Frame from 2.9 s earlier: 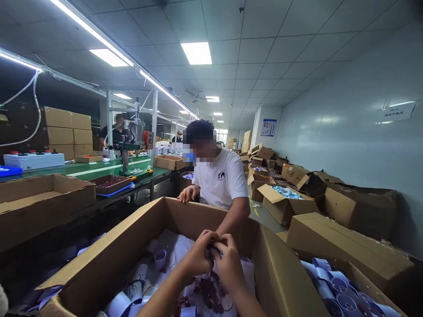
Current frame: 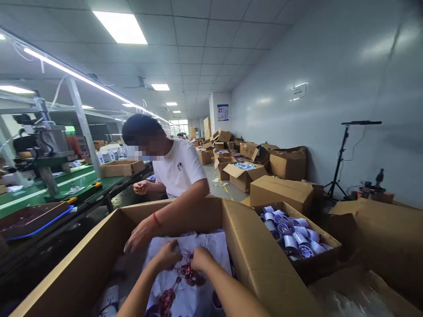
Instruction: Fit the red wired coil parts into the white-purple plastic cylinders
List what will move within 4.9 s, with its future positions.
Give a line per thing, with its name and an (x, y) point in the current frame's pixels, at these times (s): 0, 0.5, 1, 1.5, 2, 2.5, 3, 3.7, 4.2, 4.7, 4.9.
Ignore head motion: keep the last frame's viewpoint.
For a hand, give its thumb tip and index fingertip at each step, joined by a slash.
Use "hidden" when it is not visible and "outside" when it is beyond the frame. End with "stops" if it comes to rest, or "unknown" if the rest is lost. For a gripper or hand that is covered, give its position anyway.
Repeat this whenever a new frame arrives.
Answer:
white-purple plastic cylinder: (176, 253) (181, 260) (178, 252) (174, 235) (166, 236) (171, 236) (175, 237) stops
red wired coil part: (191, 262) (196, 244) (192, 238) (189, 232) (178, 249) (176, 250) (176, 251) (177, 247) stops
left hand: (178, 260)/(180, 254) (191, 250)/(191, 253) (178, 232)/(185, 240) (183, 239)/(175, 224) (165, 227)/(166, 232) (168, 223)/(169, 228) (171, 224)/(175, 226) (170, 223)/(174, 229) (170, 223)/(173, 228) (171, 224)/(174, 228) (174, 225)/(177, 228)
right hand: (186, 243)/(187, 244) (186, 232)/(192, 239) (189, 227)/(189, 226) (193, 223)/(191, 222) (176, 243)/(177, 246) (173, 253)/(170, 254) (174, 254)/(171, 258) (176, 249)/(173, 253) stops

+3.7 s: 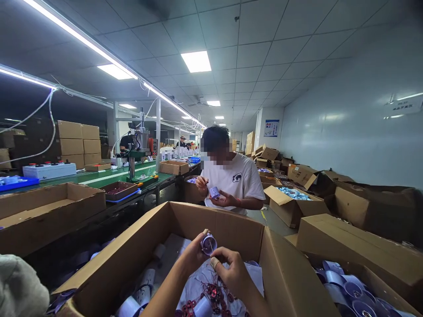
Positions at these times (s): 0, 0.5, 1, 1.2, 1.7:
red wired coil part: (213, 259) (213, 260) (214, 258) (213, 258) (216, 251)
left hand: (208, 230)/(210, 237) (208, 230)/(210, 236) (209, 231)/(211, 237) (212, 233)/(213, 238) (214, 233)/(216, 244)
right hand: (212, 260)/(208, 263) (212, 262)/(209, 266) (213, 260)/(208, 264) (212, 263)/(207, 264) (215, 252)/(214, 252)

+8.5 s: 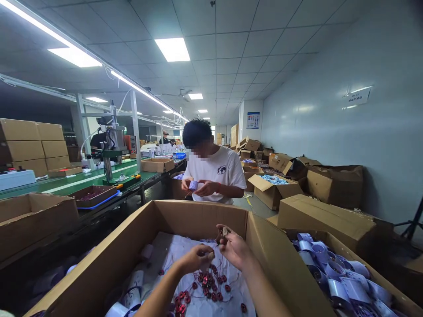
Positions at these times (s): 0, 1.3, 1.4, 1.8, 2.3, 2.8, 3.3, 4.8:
white-purple plastic cylinder: (204, 258) (193, 237) (193, 237) (194, 234) (197, 233) (200, 233) (198, 235) (210, 243)
red wired coil part: (221, 236) (216, 248) (215, 245) (215, 245) (210, 248) (209, 249) (206, 240) (212, 242)
left hand: (216, 253)/(212, 262) (203, 236)/(206, 239) (202, 236)/(205, 239) (203, 237)/(204, 232) (207, 239)/(202, 223) (205, 240)/(203, 224) (201, 239)/(201, 227) (211, 251)/(214, 238)
right hand: (219, 233)/(220, 227) (213, 237)/(211, 237) (211, 239)/(210, 239) (215, 234)/(212, 233) (209, 240)/(207, 240) (204, 242)/(204, 244) (199, 243)/(200, 238) (210, 246)/(207, 234)

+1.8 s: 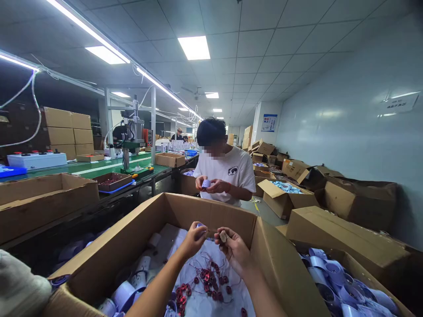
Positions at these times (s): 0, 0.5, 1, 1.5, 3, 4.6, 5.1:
white-purple plastic cylinder: (200, 231) (204, 230) (206, 230) (205, 232) (216, 241) hidden hidden
red wired coil part: (221, 245) (216, 246) (215, 248) (212, 238) (218, 242) hidden hidden
left hand: (208, 235)/(210, 230) (213, 238)/(209, 221) (211, 238)/(210, 222) (206, 237)/(208, 225) (216, 250)/(220, 237) unknown
right hand: (222, 233)/(219, 232) (216, 239)/(214, 239) (211, 240)/(210, 242) (206, 240)/(206, 235) (216, 245)/(214, 233) unknown

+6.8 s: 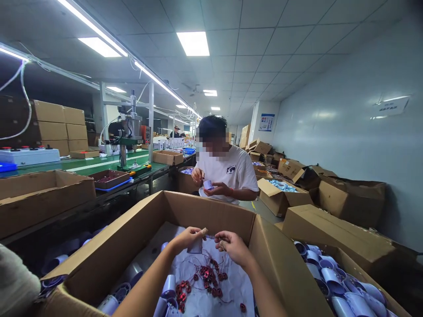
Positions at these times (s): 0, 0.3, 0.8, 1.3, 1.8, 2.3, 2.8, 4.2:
white-purple plastic cylinder: (195, 244) (197, 244) (193, 223) (198, 227) (200, 228) (202, 228) (202, 229) (209, 238)
red wired coil part: (219, 246) (224, 239) (215, 240) stops
left hand: (208, 229)/(205, 243) (207, 231)/(206, 238) (202, 230)/(196, 213) (204, 230)/(202, 218) (204, 230)/(205, 220) (202, 237)/(208, 218) (203, 232)/(205, 221) (211, 242)/(217, 230)
right hand: (215, 241)/(215, 238) (221, 233)/(222, 232) (213, 234)/(211, 232) (212, 232)/(210, 232) (212, 231)/(212, 231) (207, 238)/(206, 232) (210, 239)/(205, 230) (212, 237)/(216, 225)

